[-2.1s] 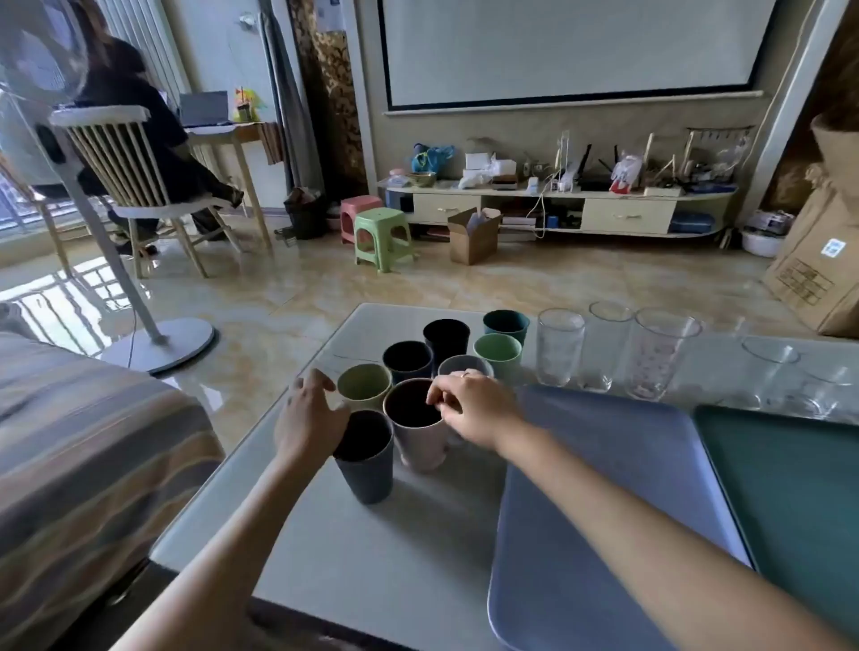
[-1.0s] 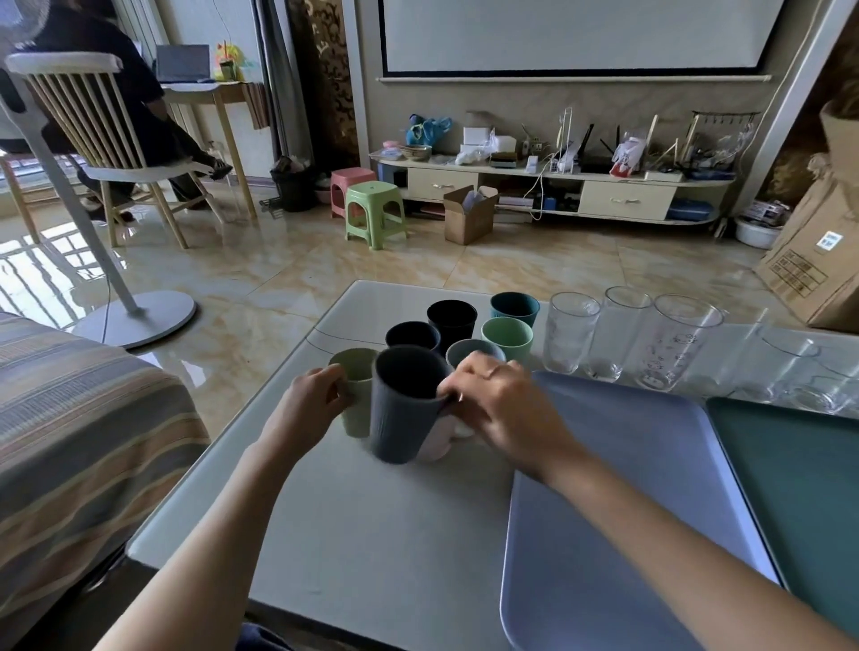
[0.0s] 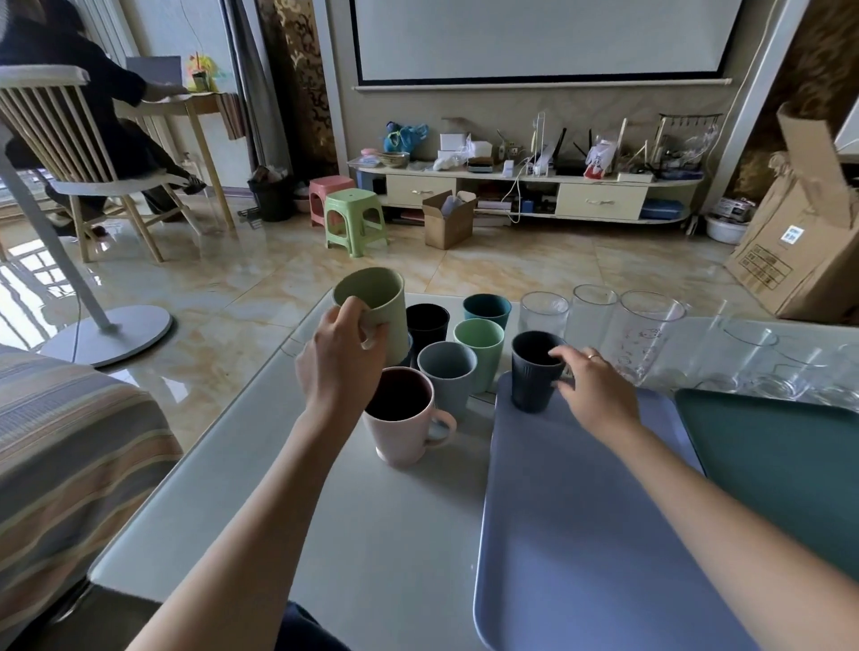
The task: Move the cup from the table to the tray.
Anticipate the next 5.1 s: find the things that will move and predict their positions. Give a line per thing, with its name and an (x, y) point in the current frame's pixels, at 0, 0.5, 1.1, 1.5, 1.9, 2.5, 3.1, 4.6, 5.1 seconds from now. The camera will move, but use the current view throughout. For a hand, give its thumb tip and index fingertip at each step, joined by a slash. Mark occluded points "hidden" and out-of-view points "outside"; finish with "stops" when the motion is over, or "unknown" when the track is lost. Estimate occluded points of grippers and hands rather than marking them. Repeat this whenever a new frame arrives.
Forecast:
olive green ribbed cup: (374, 314) (550, 330) (548, 409) (544, 415) (544, 415) (544, 415) (534, 400) (546, 399) (546, 399)
light blue ribbed cup: (447, 375) (447, 375) (447, 375) (476, 380) (507, 347) (614, 402) (594, 456) (546, 466) (546, 466)
mint green cup: (479, 349) (479, 349) (479, 349) (479, 349) (479, 349) (479, 349) (479, 349) (477, 357) (467, 331)
left hand: (378, 321)/(362, 327) (542, 342)/(526, 333) (467, 362)/(467, 362) (447, 367)/(456, 369) (471, 332)/(482, 329) (530, 339)/(555, 324) (525, 416)/(521, 403) (430, 343)/(449, 339) (438, 344)/(452, 307)
right hand: (558, 380)/(555, 352) (563, 388)/(584, 318) (538, 442)/(558, 385) (545, 448)/(574, 372) (575, 421)/(591, 355) (594, 414)/(605, 354) (580, 480)/(589, 408) (475, 347)/(475, 329) (492, 324)/(477, 327)

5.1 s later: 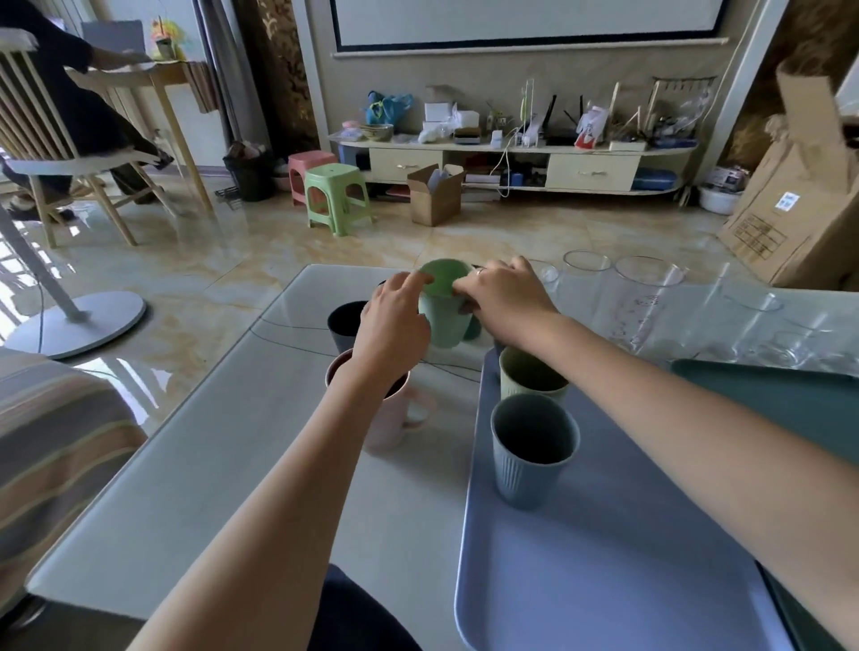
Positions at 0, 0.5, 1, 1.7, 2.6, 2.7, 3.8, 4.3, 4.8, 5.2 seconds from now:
mint green cup: (447, 302) (506, 435) (558, 592) (548, 556) stops
teal ribbed cup: (469, 286) (469, 286) (469, 286) (469, 286) (457, 271) (461, 261) (594, 344) (594, 344) (606, 327) (606, 327)
black cup: (403, 301) (403, 301) (403, 301) (403, 301) (407, 310) (409, 309) (431, 288) (476, 275) (577, 279) (650, 388)
left hand: (414, 317)/(428, 275) (501, 431)/(500, 397) (515, 584)/(525, 561) (374, 318)/(389, 327) (384, 308)/(391, 297) (395, 305)/(400, 293) (416, 279)/(422, 269) (453, 264)/(456, 249) (545, 271)/(558, 254) (382, 289)/(404, 280)
right hand: (473, 293)/(458, 297) (552, 419)/(528, 406) (612, 586)/(571, 579) (547, 343)/(501, 349) (470, 264)/(464, 259) (482, 246)/(476, 240) (622, 342)/(607, 331) (618, 322)/(603, 290) (535, 310)/(570, 253) (616, 414)/(650, 361)

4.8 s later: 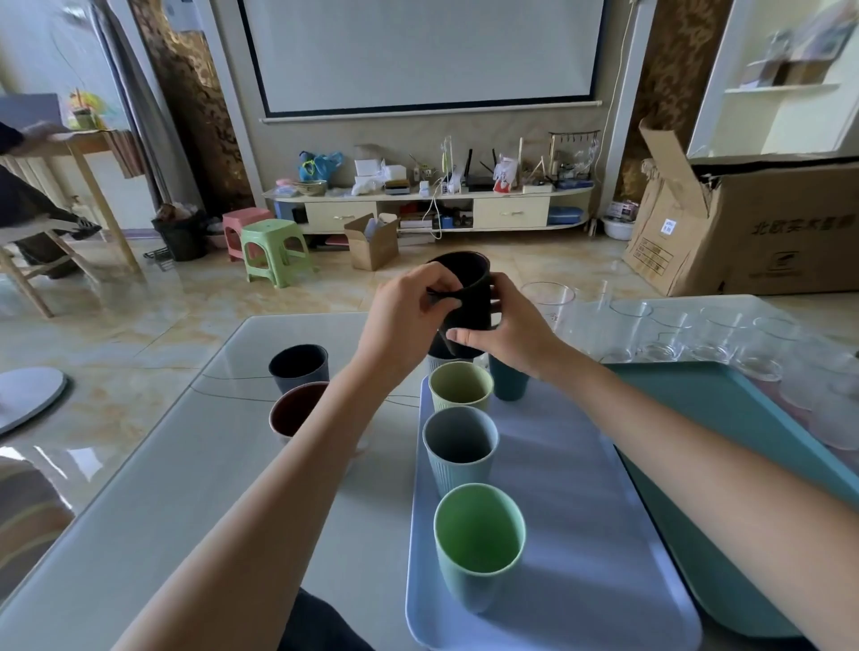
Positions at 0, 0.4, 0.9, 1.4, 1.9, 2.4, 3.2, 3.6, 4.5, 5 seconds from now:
black cup: (463, 303) (539, 384) (522, 398) (526, 389) stops
navy blue cup: (299, 368) (302, 366) (305, 364) (317, 336) (528, 336) (559, 459) (549, 450) stops
pink mug: (302, 416) (302, 416) (302, 416) (302, 416) (302, 416) (302, 416) (331, 441) (374, 357) (619, 470) (593, 556)
left hand: (448, 300)/(456, 286) (317, 330)/(337, 320) (293, 352)/(294, 361) (303, 336)/(300, 316) (504, 309)/(514, 295) (462, 336)/(467, 339) (303, 395)/(314, 391) (327, 320)/(331, 321) (579, 372)/(568, 406) (494, 490)/(490, 479)
right hand: (447, 333)/(471, 284) (528, 414)/(550, 366) (511, 427)/(531, 387) (566, 462)/(553, 397) (565, 428)/(593, 351) (552, 490)/(563, 419) (553, 497)/(574, 378) (558, 425)/(573, 337) (758, 474)/(697, 479) (682, 563)/(667, 593)

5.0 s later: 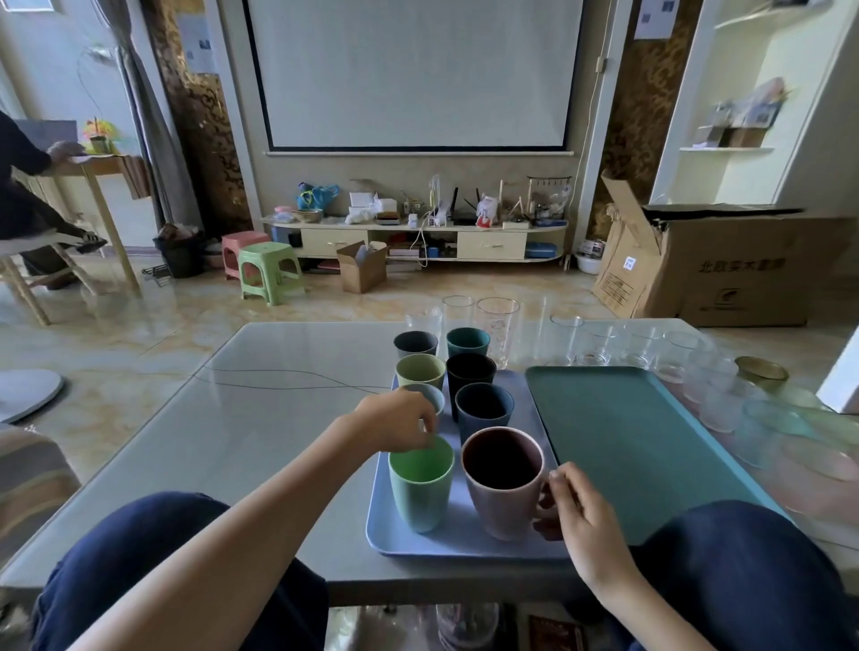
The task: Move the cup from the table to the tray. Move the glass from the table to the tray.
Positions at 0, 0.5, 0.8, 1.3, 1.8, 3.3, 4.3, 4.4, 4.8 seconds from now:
slim clear glass: (530, 329) (530, 329) (530, 329) hidden hidden (554, 288) (517, 365) stops
left hand: (436, 435)/(435, 431) (422, 415)/(402, 427) (372, 363)/(376, 370) (400, 400)/(391, 389) (404, 403)/(391, 388) (397, 402)/(389, 387) stops
right hand: (550, 467)/(549, 498) (557, 465)/(549, 490) (547, 366)/(543, 379) (502, 328)/(498, 321) (522, 327)/(521, 330) (564, 298)/(567, 296) (525, 371)/(528, 370) (525, 371)/(526, 369) (525, 319)/(508, 315)

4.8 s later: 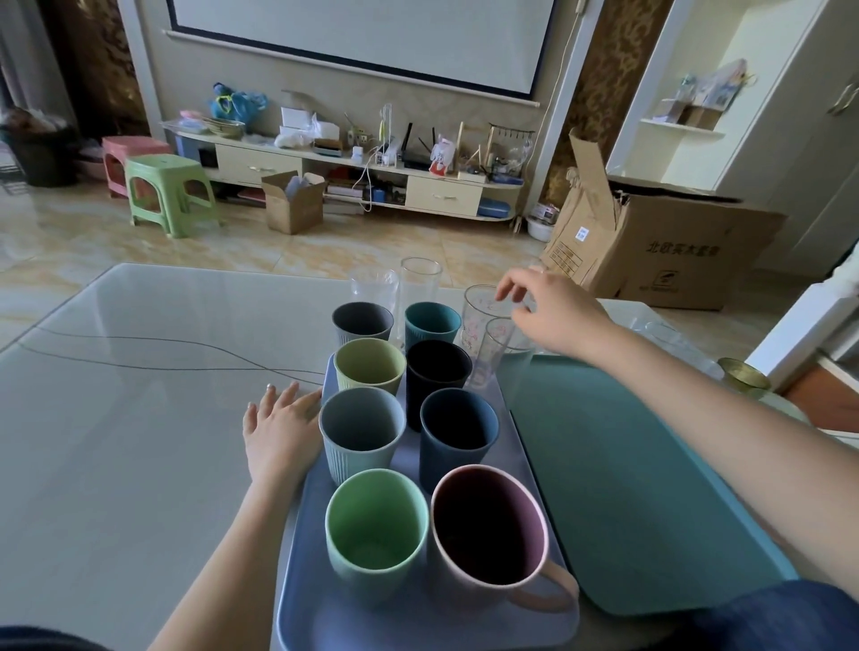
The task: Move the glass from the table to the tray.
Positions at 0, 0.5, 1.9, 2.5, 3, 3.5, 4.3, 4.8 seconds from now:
textured clear glass: (374, 287) (373, 289) (594, 229) (546, 429) (526, 435) (526, 420) stops
tall clear glass: (419, 282) (419, 282) (419, 282) (419, 282) (419, 282) (419, 282) (416, 283) (416, 248)
left hand: (332, 402)/(322, 383) (327, 398)/(323, 385) (316, 467)/(309, 427) (309, 476)/(303, 436) (311, 479)/(304, 436) (312, 470)/(308, 452) (323, 424)/(311, 394) (323, 422)/(310, 395)
right hand: (521, 306)/(498, 298) (379, 291)/(365, 275) (651, 210)/(629, 217) (588, 403)/(566, 413) (550, 424)/(539, 424) (550, 364)/(530, 355) (407, 288)/(412, 277) (416, 236)/(427, 239)

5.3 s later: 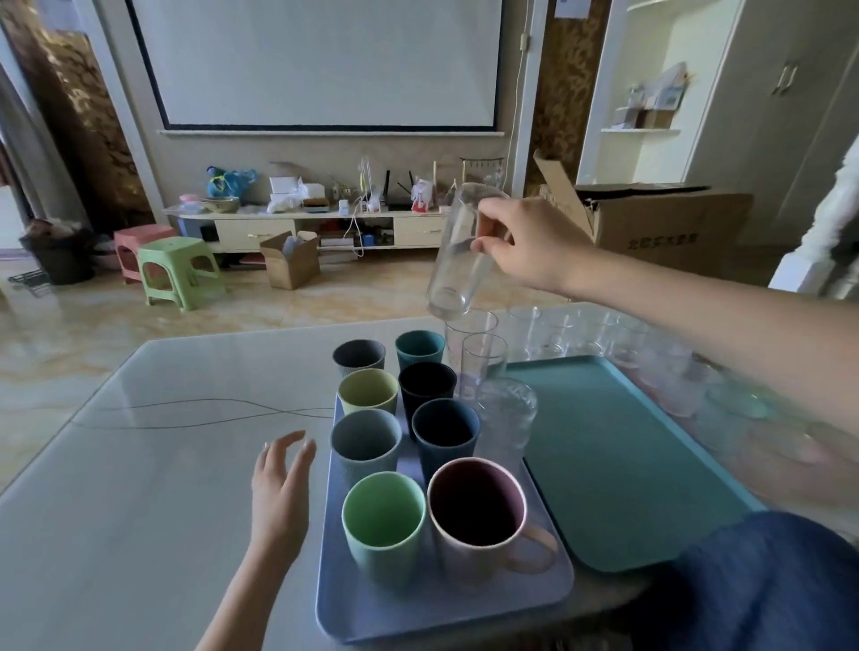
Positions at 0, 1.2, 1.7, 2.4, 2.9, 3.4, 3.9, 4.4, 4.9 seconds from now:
pink mug: (476, 519) (453, 519) (457, 516) (370, 454) stops
tall clear glass: (463, 251) (545, 508) (533, 497) (434, 431) stops
lavender blue tray: (434, 486) (434, 486) (434, 486) (436, 487) (425, 472) (366, 439) (354, 427) (358, 433) (358, 433)
left hand: (312, 439)/(312, 430) (424, 558)/(427, 546) (445, 556)/(435, 539) (323, 552)/(305, 590) (303, 535)/(303, 560) (248, 506)/(253, 513) (243, 485)/(231, 498) (363, 543)/(345, 581) (543, 442)/(507, 409)
right hand: (472, 244)/(486, 242) (547, 491)/(572, 495) (535, 500)/(529, 474) (572, 580)/(590, 602) (553, 565)/(552, 594) (474, 502)/(472, 525) (456, 488)/(458, 511) (571, 449)/(575, 467) (628, 500)/(611, 449)

